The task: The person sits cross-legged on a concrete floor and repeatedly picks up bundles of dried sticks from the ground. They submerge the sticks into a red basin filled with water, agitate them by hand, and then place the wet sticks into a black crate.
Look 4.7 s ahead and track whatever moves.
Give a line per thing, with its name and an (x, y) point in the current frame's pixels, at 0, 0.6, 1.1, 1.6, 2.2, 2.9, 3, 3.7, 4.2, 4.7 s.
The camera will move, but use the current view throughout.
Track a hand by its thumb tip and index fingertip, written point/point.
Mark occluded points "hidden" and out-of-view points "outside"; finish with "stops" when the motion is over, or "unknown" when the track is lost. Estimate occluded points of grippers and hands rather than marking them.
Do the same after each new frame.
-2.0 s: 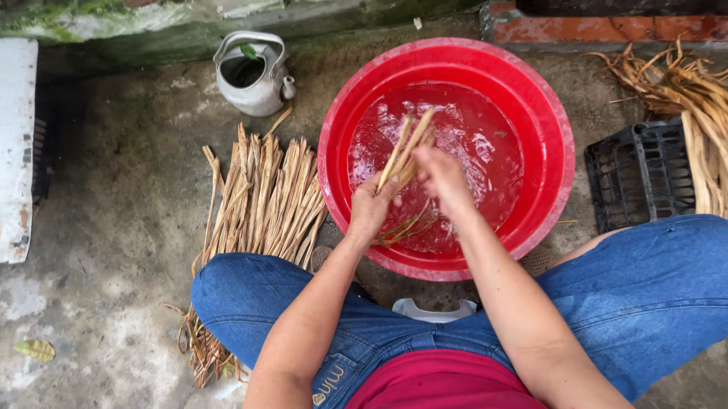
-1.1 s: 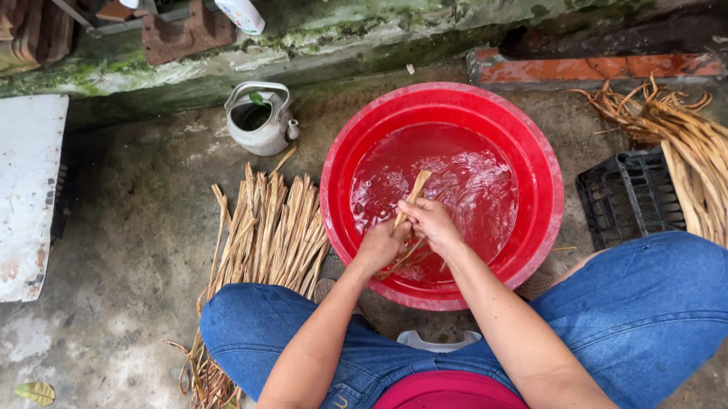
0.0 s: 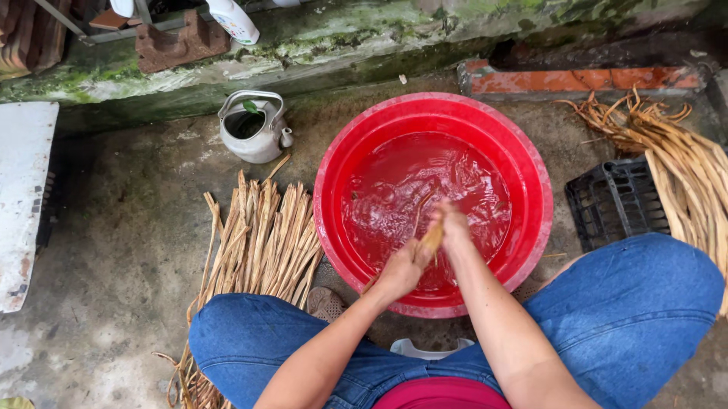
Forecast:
bundle of dried stalks: (428, 241) (422, 216) (398, 198) (425, 150) (461, 189) (444, 196) (445, 208) (389, 197) (401, 232) (374, 196)
left hand: (427, 254)/(421, 260) (421, 234)/(417, 231) (386, 217)/(388, 222) (345, 198)/(342, 185) (400, 254)/(401, 251) (416, 247)/(418, 259) (417, 257)/(418, 266) (368, 240)/(370, 249) (340, 250)/(347, 259) (395, 273)/(393, 261)
right hand: (448, 196)/(436, 202) (420, 200)/(414, 201) (436, 185)/(459, 148) (475, 188)/(475, 185) (444, 245)/(445, 248) (423, 207)/(420, 211) (434, 202)/(429, 206) (377, 210)/(359, 223) (493, 203)/(477, 204) (381, 240)/(377, 249)

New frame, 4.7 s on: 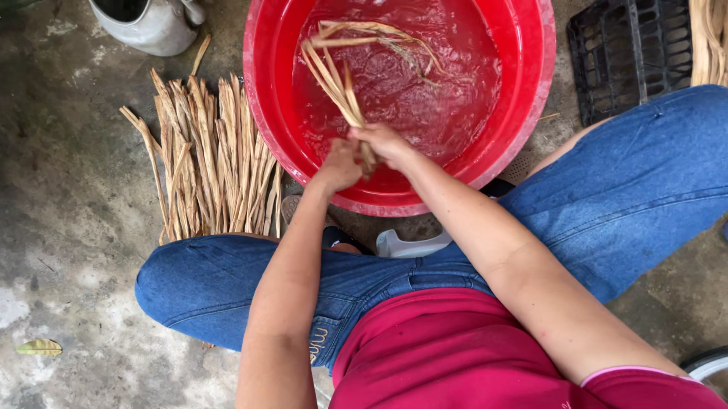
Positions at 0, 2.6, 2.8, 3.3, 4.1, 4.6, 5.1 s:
bundle of dried stalks: hidden hidden hidden hidden (171, 115) (337, 72) (380, 15)
left hand: (369, 164)/(365, 150) (176, 157)/(181, 152) (249, 178)/(252, 181) (306, 180)/(280, 176) (180, 106)/(181, 99) (345, 79)/(340, 56) (314, 72)/(311, 57)
right hand: (348, 127)/(346, 138) (524, 24)/outside (508, 36)/(497, 10) (534, 57)/(522, 33) (466, 52)/(457, 22) (356, 82)/(328, 38) (413, 100)/(417, 97)

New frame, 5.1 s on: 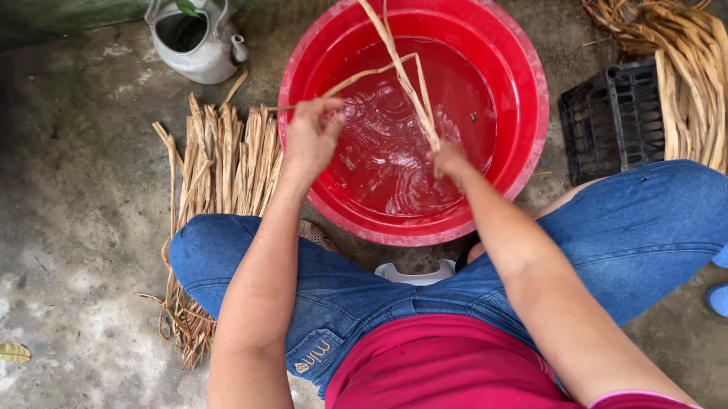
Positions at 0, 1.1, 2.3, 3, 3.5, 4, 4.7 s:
bundle of dried stalks: (404, 77) (383, 79) (406, 138) (384, 111) (388, 110) (373, 131) (420, 158)
left hand: (343, 118)/(342, 105) (381, 145)/(375, 146) (391, 170)/(387, 174) (346, 159)/(350, 151) (376, 177)/(371, 173) (304, 156)/(312, 160) (363, 193)/(368, 204)
right hand: (426, 152)/(430, 150) (377, 130)/(367, 130) (431, 111)/(425, 126) (377, 124)/(371, 143) (374, 140)/(370, 156) (477, 113)/(460, 119) (433, 130)/(428, 127)

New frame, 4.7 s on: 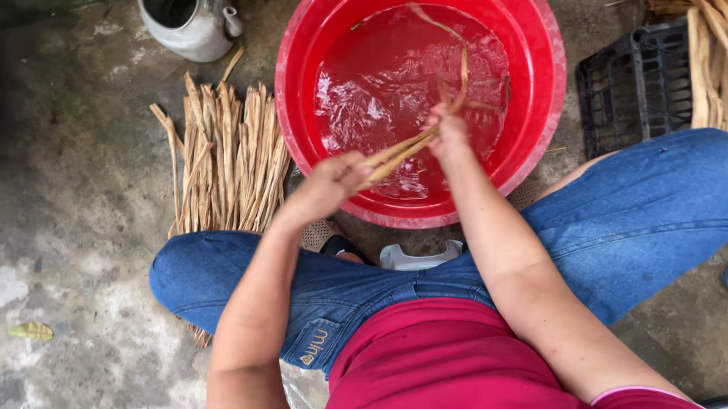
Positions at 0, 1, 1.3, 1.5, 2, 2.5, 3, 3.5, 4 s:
bundle of dried stalks: (427, 134) (398, 109) (393, 144) (367, 91) (408, 95) (348, 85) (345, 85) (370, 77) (373, 90)
left hand: (366, 172)/(372, 183) (397, 182)/(394, 183) (326, 159)/(331, 173) (277, 126)/(287, 132) (390, 175)/(392, 174) (245, 140)/(254, 136) (371, 157)/(375, 155) (388, 148)/(392, 152) (396, 166)/(396, 167)
right hand: (440, 104)/(434, 101) (397, 113)/(383, 120) (480, 96)/(463, 92) (478, 91)/(450, 104) (390, 113)/(390, 113) (484, 82)/(456, 93) (365, 136)/(364, 133) (392, 148)/(391, 153) (391, 151)/(391, 156)

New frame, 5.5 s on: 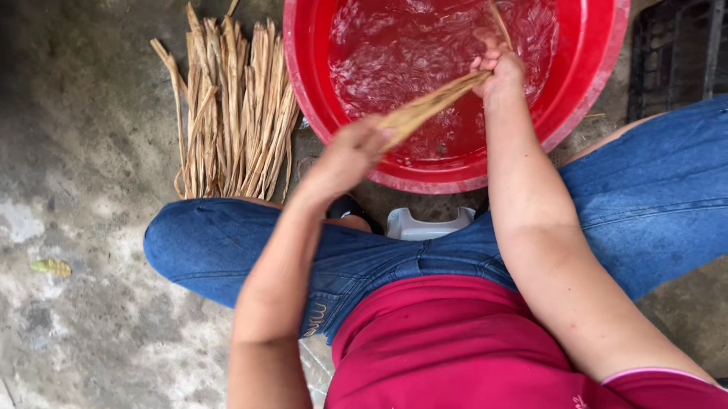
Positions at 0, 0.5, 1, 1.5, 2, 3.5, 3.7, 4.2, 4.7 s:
bundle of dried stalks: (444, 98) (405, 30) (376, 81) (388, 19) (406, 77) (441, 37) (456, 66) (412, 28) (413, 12)
left hand: (387, 134)/(394, 140) (380, 100)/(385, 113) (278, 110)/(290, 104) (369, 112)/(378, 117) (326, 113)/(335, 126) (425, 129)/(431, 135) (407, 119)/(419, 116) (403, 90)/(412, 102) (406, 92)/(400, 109)
right hand: (505, 44)/(501, 35) (368, 74)/(362, 75) (506, 30)/(492, 37) (365, 57)/(355, 77) (511, 7)/(492, 11) (426, 55)/(422, 57) (501, 25)/(476, 35) (393, 90)/(388, 114) (423, 107)/(417, 96)

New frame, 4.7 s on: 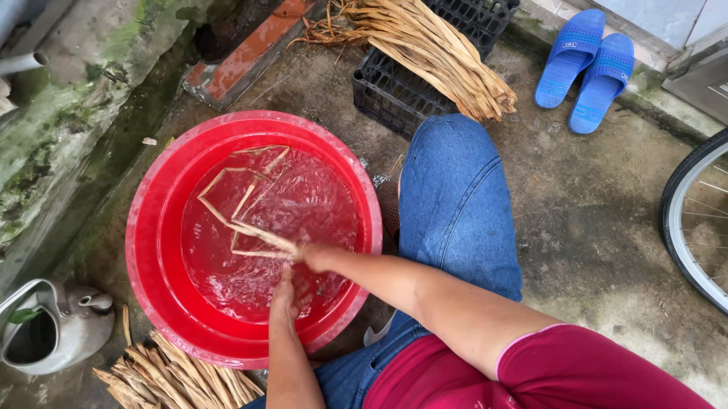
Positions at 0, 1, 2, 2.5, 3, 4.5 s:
bundle of dried stalks: (241, 222) (255, 195) (464, 56) hidden hidden hidden
left hand: (287, 261)/(297, 270) (201, 284)/(209, 278) (158, 293)/(162, 277) outside outside outside
right hand: (305, 259)/(295, 256) (301, 128)/(311, 142) (481, 67)/(485, 60) unknown

